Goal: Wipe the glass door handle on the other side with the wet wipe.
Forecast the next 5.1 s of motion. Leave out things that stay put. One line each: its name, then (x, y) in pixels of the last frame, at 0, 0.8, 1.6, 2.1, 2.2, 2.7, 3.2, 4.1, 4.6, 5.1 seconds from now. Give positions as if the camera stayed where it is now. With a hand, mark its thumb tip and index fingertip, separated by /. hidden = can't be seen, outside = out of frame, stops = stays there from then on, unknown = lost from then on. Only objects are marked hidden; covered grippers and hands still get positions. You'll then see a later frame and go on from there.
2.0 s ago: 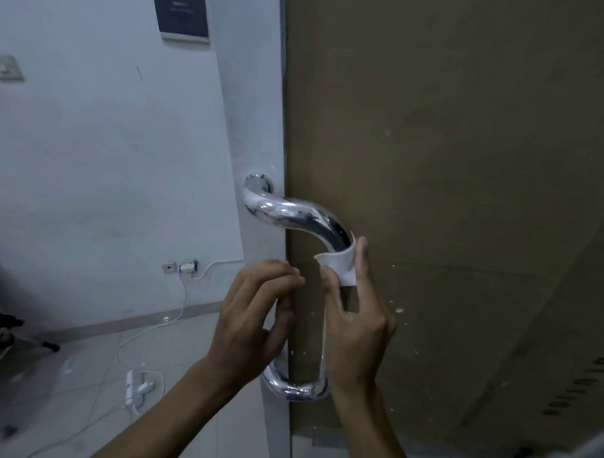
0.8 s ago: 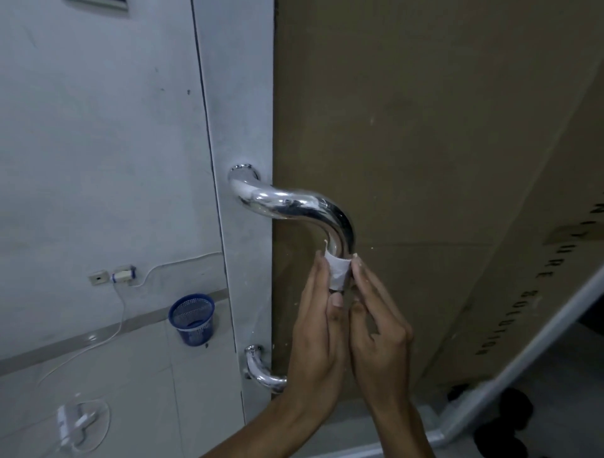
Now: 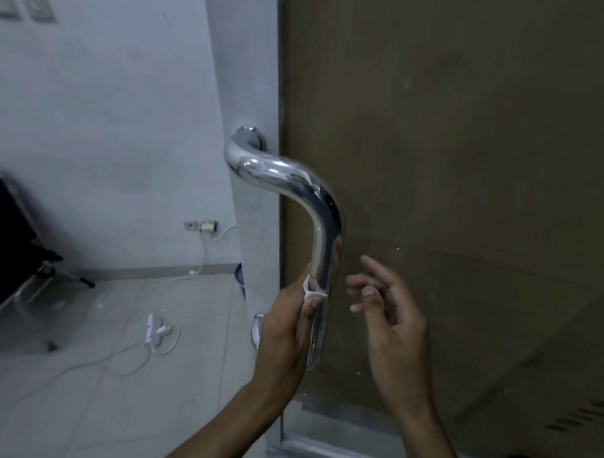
white wet wipe: (313, 291) (307, 331) (298, 362) (308, 318) (306, 328) (290, 358) (317, 300) (313, 366) (321, 340) (318, 320)
left hand: (318, 291)/(326, 285) (311, 334)/(316, 317) (298, 375)/(299, 357) (308, 326)/(298, 299) (309, 337)/(297, 311) (295, 380)/(295, 358) (324, 307)/(309, 282) (305, 362)/(315, 348) (306, 338)/(310, 329) (306, 316)/(298, 304)
right hand: (368, 289)/(365, 257) (347, 337)/(339, 312) (333, 358)/(325, 339) (342, 343)/(333, 319) (342, 344)/(333, 322) (334, 361)/(327, 342) (357, 348)/(348, 333) (330, 382)/(329, 357) (341, 325)/(349, 321) (316, 320)/(322, 287)

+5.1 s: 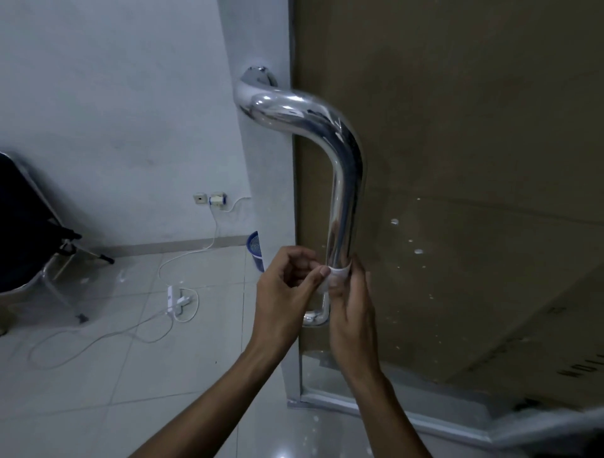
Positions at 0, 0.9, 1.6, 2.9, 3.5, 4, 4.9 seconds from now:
white wet wipe: (338, 274) (337, 267) (337, 302) (328, 331) (336, 264) (313, 321) (319, 304)
left hand: (325, 270)/(317, 259) (284, 254)/(303, 251) (304, 290)/(322, 286) (305, 292)/(326, 286) (300, 280)/(323, 285) (286, 286)/(310, 289) (274, 267)/(299, 277)
right hand: (337, 272)/(340, 242) (327, 259)/(339, 253) (330, 299)/(326, 292) (332, 335)/(321, 318) (344, 284)/(347, 256) (292, 341)/(303, 328) (325, 322)/(321, 305)

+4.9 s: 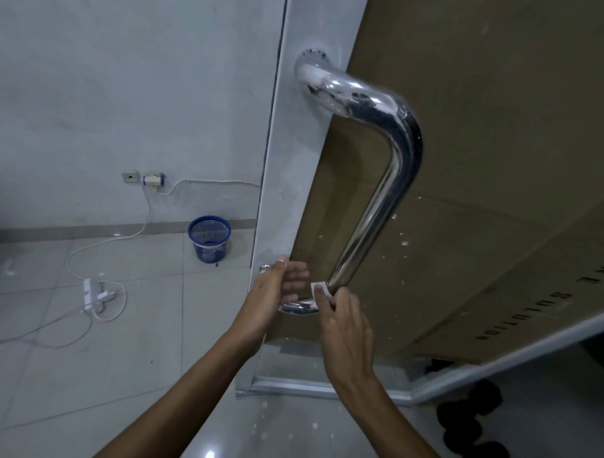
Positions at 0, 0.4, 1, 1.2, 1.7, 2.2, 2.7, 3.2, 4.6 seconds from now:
white wet wipe: (321, 291) (327, 288) (348, 243) (338, 281) (314, 309) (310, 315) (310, 311) (312, 314) (291, 308)
left hand: (281, 255)/(307, 266) (283, 254)/(313, 263) (303, 248)/(334, 257) (305, 275)/(325, 261) (311, 303)/(311, 298) (302, 308)/(302, 310) (307, 300)/(302, 283) (304, 311)/(300, 300) (284, 318)/(296, 294)
right hand: (329, 308)/(320, 292) (336, 306)/(324, 289) (360, 261)/(347, 229) (344, 291)/(331, 263) (326, 301)/(304, 299) (318, 327)/(322, 301) (317, 320)/(322, 320) (315, 321)/(321, 322) (324, 315)/(343, 282)

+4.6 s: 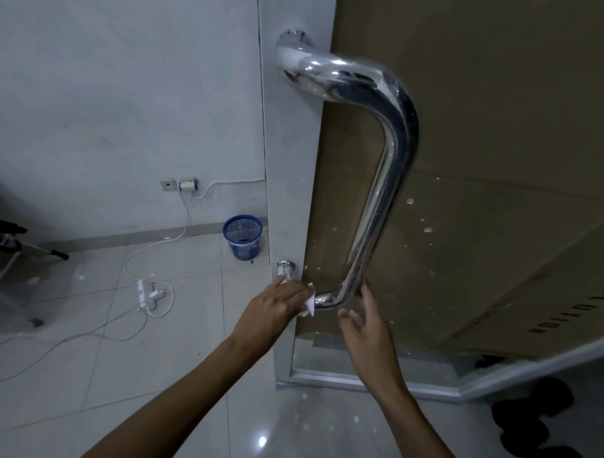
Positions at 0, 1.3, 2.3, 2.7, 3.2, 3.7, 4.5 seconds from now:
white wet wipe: (309, 303) (294, 274) (287, 282) (276, 271) (275, 275) (305, 296) (302, 289)
left hand: (302, 314)/(313, 289) (276, 301)/(294, 272) (284, 293)/(283, 273) (279, 275)/(294, 276) (281, 274)/(301, 271) (295, 292)/(324, 289) (297, 288)/(300, 276)
right hand: (340, 310)/(359, 276) (327, 337)/(320, 302) (316, 318)/(316, 288) (316, 318)/(317, 287) (314, 321)/(316, 288) (315, 327)/(312, 295) (341, 330)/(328, 313)

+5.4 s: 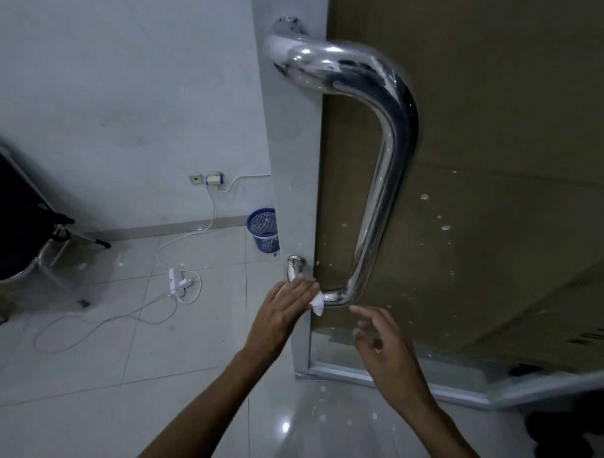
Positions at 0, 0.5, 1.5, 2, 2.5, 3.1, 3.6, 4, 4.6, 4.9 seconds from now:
white wet wipe: (316, 301) (352, 281) (312, 285) (289, 265) (296, 287) (303, 314) (312, 342) (322, 337) (353, 332) (395, 273)
left hand: (305, 309)/(317, 284) (351, 289)/(346, 268) (307, 288)/(308, 276) (289, 267)/(296, 264) (300, 280)/(311, 275) (293, 315)/(308, 309) (288, 330)/(314, 330) (305, 332)/(327, 328) (328, 325)/(337, 322) (315, 308)/(322, 294)
right hand: (354, 332)/(347, 310) (380, 310)/(377, 285) (374, 308)/(365, 286) (374, 304)/(366, 286) (373, 301)/(367, 287) (358, 319)/(351, 309) (332, 338)/(329, 337) (328, 345)/(327, 329) (361, 340)/(347, 326) (387, 294)/(392, 266)

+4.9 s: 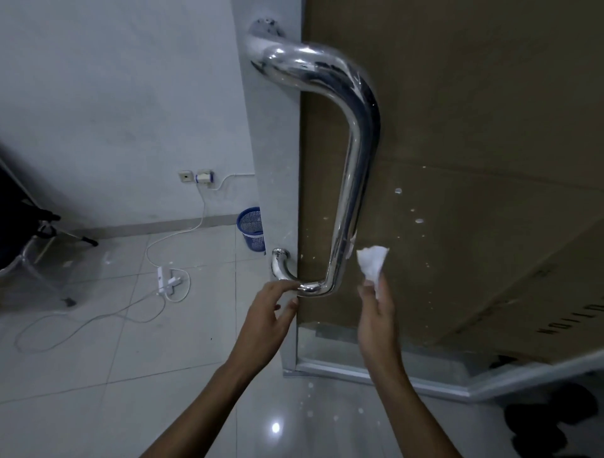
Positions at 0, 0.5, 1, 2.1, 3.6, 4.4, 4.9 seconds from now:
white wet wipe: (372, 263) (342, 293) (343, 286) (333, 277) (356, 211) (364, 176) (354, 206)
left hand: (296, 297)/(303, 284) (294, 305)/(299, 284) (293, 307)/(298, 286) (293, 300)/(299, 286) (290, 299)/(297, 286) (302, 240)/(322, 229) (300, 208)/(337, 204)
right hand: (364, 283)/(369, 257) (339, 296)/(340, 269) (333, 285)/(339, 260) (337, 278)/(340, 257) (336, 203)/(348, 198) (337, 163)/(366, 146) (333, 196)/(341, 185)

